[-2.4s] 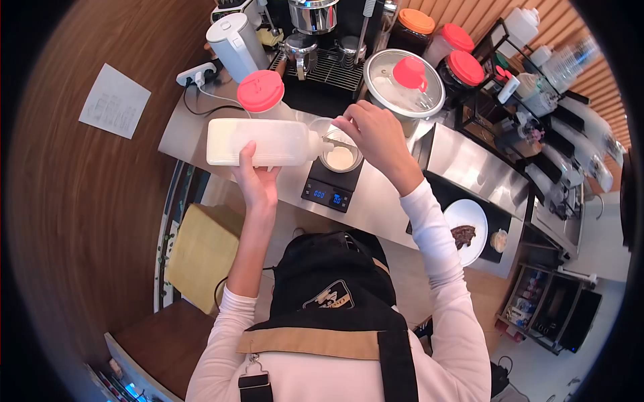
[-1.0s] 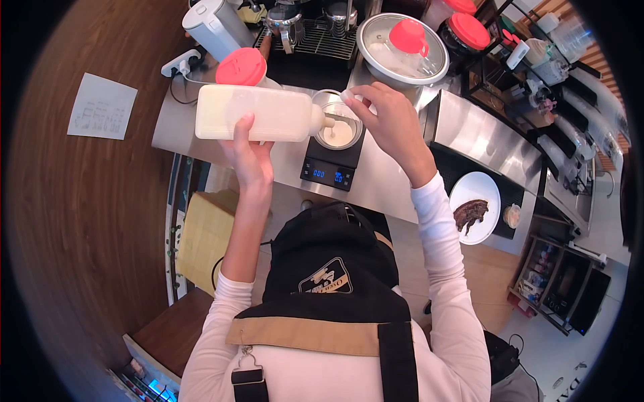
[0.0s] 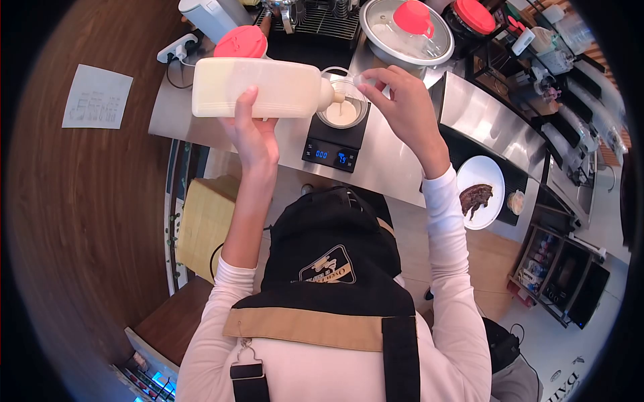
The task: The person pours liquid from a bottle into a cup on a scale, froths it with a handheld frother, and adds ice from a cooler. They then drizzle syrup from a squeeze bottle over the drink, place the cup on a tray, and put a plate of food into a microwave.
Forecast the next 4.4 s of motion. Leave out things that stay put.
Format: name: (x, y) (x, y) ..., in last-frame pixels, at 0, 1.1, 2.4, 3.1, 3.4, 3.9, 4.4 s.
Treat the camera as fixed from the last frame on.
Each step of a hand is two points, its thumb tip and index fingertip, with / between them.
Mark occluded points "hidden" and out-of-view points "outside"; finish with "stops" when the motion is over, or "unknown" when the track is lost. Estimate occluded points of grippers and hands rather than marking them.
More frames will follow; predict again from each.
large squeeze bottle of cream-colored liquid: (262, 88) hidden (258, 100) (256, 98) (257, 100) (263, 100) (261, 104)

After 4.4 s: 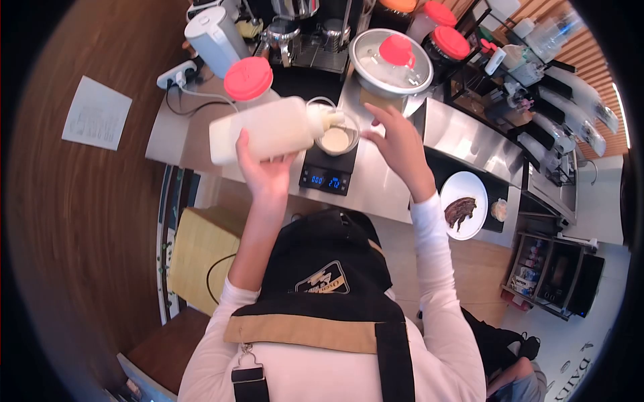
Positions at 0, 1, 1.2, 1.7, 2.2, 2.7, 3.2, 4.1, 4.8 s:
large squeeze bottle of cream-colored liquid: (267, 131) (536, 20) (528, 16) (513, 29) stops
white handheld frother: (495, 61) (495, 61) (495, 61) (494, 60) (516, 62) (510, 62) (332, 84) (332, 118) (333, 118)
left hand: (242, 130)/(258, 124) (461, 155)/(450, 128) (482, 123)/(471, 101) (496, 71)/(487, 57) (522, 75)/(507, 55) (519, 81)/(503, 62) (344, 93)/(332, 61) (337, 127)/(330, 108) (333, 126)/(330, 108)
right hand: (362, 139)/(366, 108) (532, 8)/(554, 30) (518, 4)/(541, 24) (536, 41)/(552, 51) (514, 86)/(522, 72) (497, 88)/(491, 77) (330, 124)/(331, 103) (321, 152)/(346, 121) (324, 153)/(344, 123)

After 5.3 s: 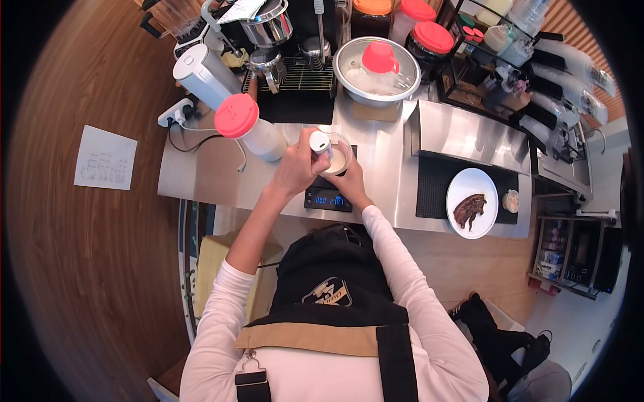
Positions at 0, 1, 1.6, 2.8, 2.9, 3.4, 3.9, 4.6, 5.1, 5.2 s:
white handheld frother: (320, 145) (320, 143) (313, 146) (323, 151) (325, 149) (324, 138) (317, 138) (305, 191) (304, 206) (304, 206)
left hand: (326, 154)/(317, 133) (326, 150)/(317, 133) (322, 153)/(314, 134) (329, 159)/(323, 143) (330, 157)/(324, 141) (330, 147)/(322, 126) (326, 147)/(315, 128) (313, 203)/(298, 189) (311, 218)/(297, 208) (310, 219)/(298, 209)

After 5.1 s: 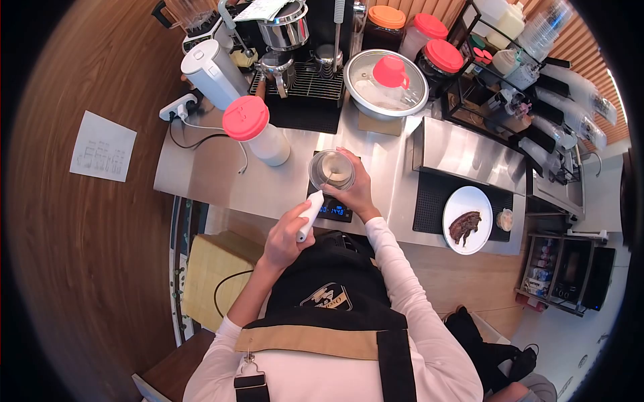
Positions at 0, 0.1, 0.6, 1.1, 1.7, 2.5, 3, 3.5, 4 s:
white handheld frother: (310, 215) (310, 215) (310, 219) (320, 201) (314, 215) (339, 155) (334, 150) stops
left hand: (315, 227)/(303, 218) (314, 228)/(304, 219) (314, 231)/(303, 220) (322, 212)/(315, 199) (320, 227)/(308, 214) (343, 163)/(340, 146) (339, 162)/(333, 143) stops

